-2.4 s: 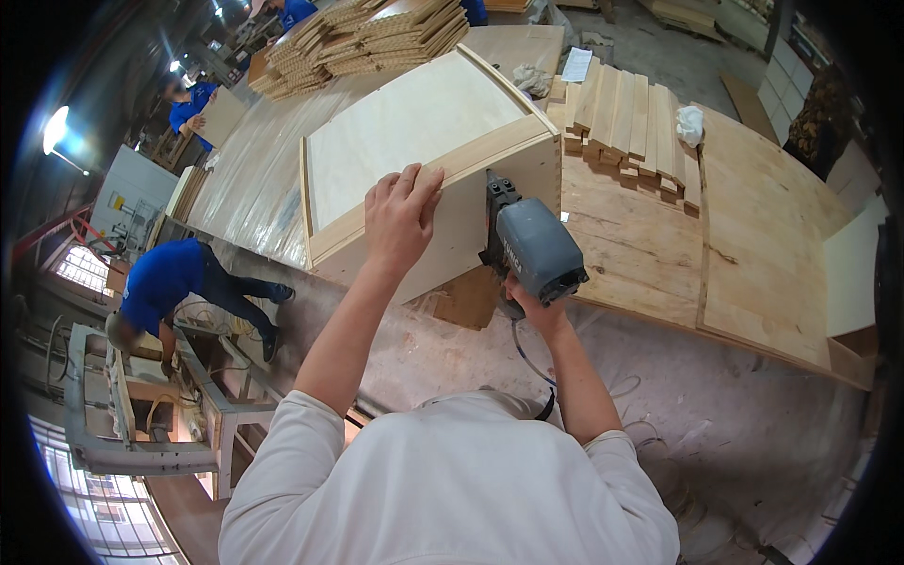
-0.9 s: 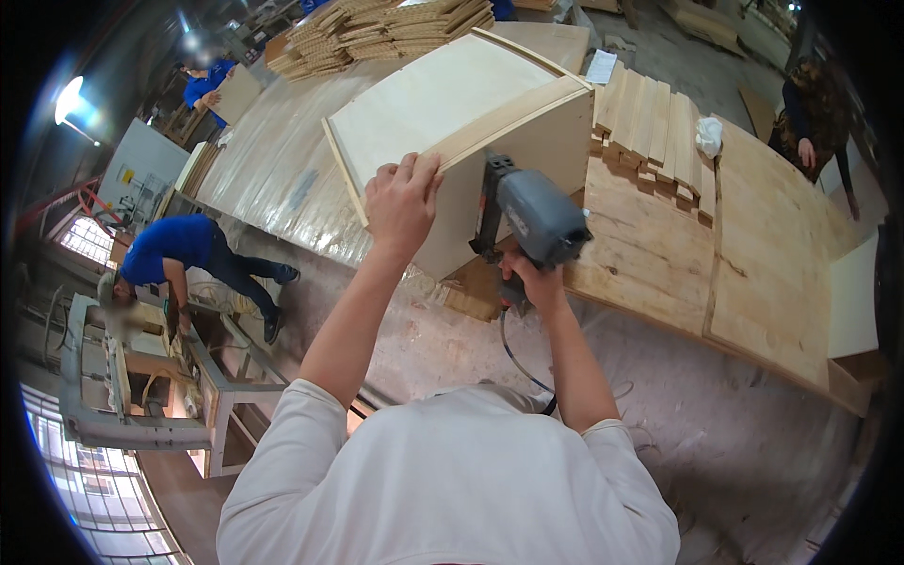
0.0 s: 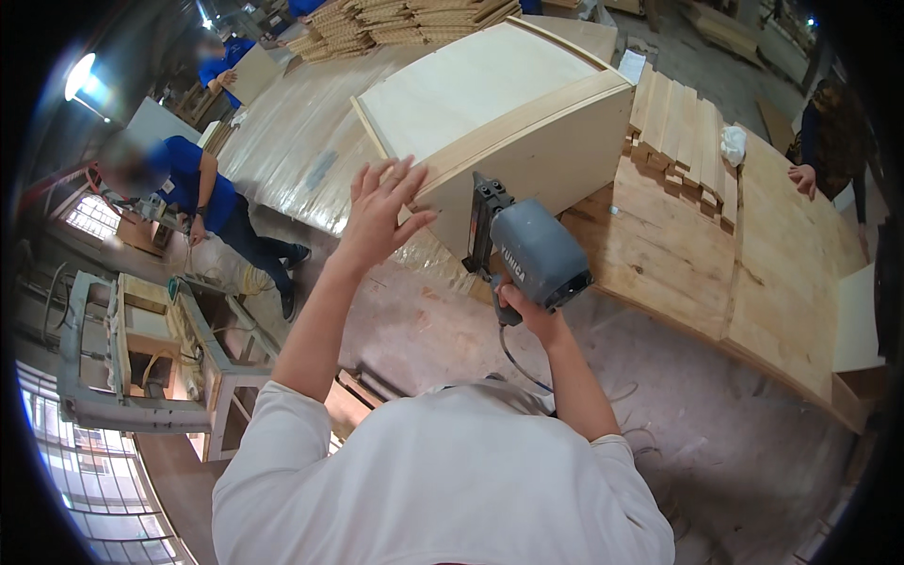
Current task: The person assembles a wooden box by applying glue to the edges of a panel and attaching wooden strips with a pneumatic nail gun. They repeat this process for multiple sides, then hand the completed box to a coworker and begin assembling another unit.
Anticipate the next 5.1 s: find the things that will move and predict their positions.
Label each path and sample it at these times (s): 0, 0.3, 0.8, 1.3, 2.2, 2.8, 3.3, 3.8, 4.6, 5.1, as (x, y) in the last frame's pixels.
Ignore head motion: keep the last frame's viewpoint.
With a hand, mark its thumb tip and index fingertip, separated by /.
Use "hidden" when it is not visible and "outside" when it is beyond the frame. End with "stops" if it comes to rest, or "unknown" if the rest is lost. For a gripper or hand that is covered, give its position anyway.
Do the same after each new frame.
wooden drawer box: (494, 138) (492, 134) (487, 136) (461, 147) (475, 148) (449, 150) (434, 148) (382, 182) (838, 229) (818, 221)
gray pneumatic nail gun: (525, 251) (484, 270) (505, 276) (524, 328) (554, 315) (660, 245) (655, 236) stops
left hand: (427, 205)/(423, 168) (414, 216)/(407, 169) (408, 197)/(403, 151) (479, 215)/(448, 189) (474, 204)/(466, 197) (373, 168)/(340, 168) (360, 226)/(339, 211) (314, 298)/(333, 273) (799, 215)/(783, 171) (789, 240)/(778, 230)
right hand: (495, 291)/(500, 277) (464, 310)/(470, 281) (475, 315)/(480, 290) (505, 336)/(513, 325) (523, 332)/(534, 321) (644, 253)/(675, 224) (577, 205)/(580, 204) (490, 248)/(515, 208) (835, 333)/(833, 331) (734, 366)/(740, 358)

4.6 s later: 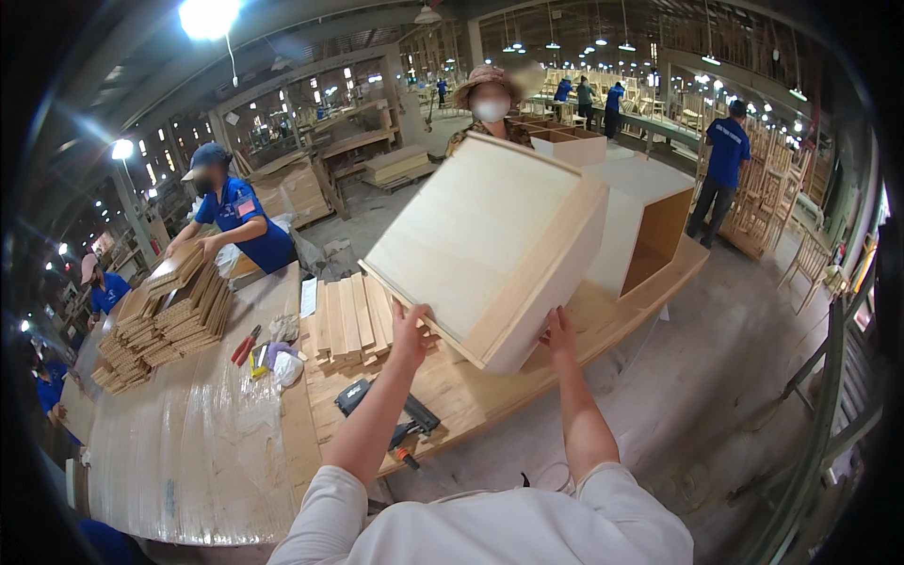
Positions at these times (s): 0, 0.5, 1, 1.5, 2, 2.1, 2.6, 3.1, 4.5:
gray pneumatic nail gun: (388, 414) (388, 414) (388, 414) (388, 414) (388, 414) (388, 414) (378, 408) (366, 385) (398, 423)
left hand: (424, 309)/(402, 292) (450, 321)/(448, 319) (371, 495)/(367, 497) outside outside outside outside (315, 533)/(311, 533) (342, 467)/(343, 470)
right hand: (549, 308)/(557, 303) (507, 422)/(510, 411) (431, 448)/(426, 435) (354, 472)/(350, 460) (353, 478)/(341, 456) (365, 477)/(355, 457) (378, 439)/(377, 416) (361, 389)/(361, 393) (407, 393)/(396, 402)

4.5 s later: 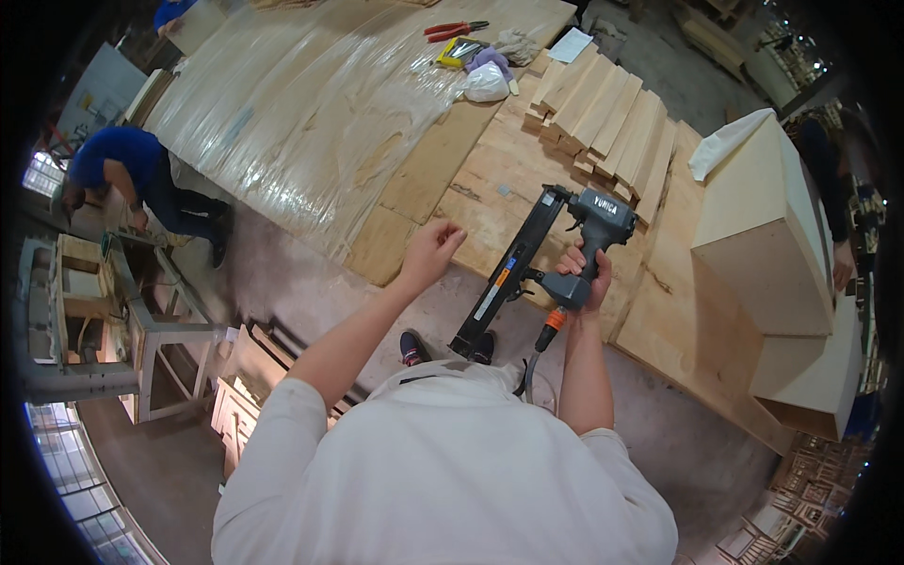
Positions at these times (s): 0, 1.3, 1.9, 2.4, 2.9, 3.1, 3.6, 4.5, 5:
small silver nail strip: (503, 189) (531, 213) (525, 225) (519, 226) (510, 225) (512, 227) (545, 229) (538, 229) hidden
left hand: (463, 235)/(459, 236) (527, 209)/(524, 208) (530, 230)/(526, 221) (516, 230)/(517, 216) (507, 227)/(500, 222) (508, 223)/(506, 220) (539, 222)/(537, 222) (530, 231)/(528, 223) (532, 221)/(520, 216)

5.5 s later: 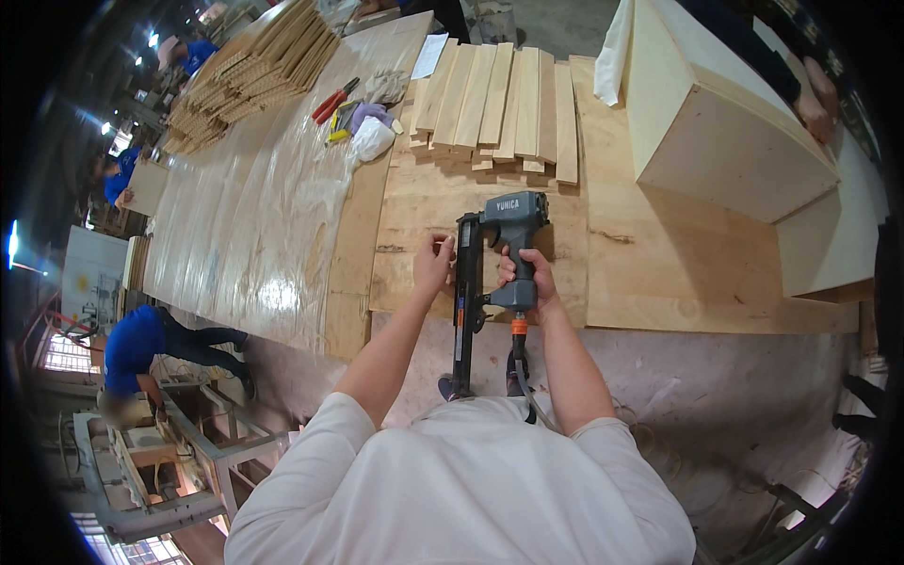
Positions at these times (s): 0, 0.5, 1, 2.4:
gray pneumatic nail gun: (499, 254) (493, 261) (453, 267) (437, 271)
left hand: (454, 237)/(449, 241) (447, 364)/(444, 347) (406, 362)/(403, 334) (403, 359)/(393, 325)
right hand: (522, 249)/(505, 250) (527, 245)/(511, 245) (501, 246)/(478, 247) (492, 255)/(466, 261)

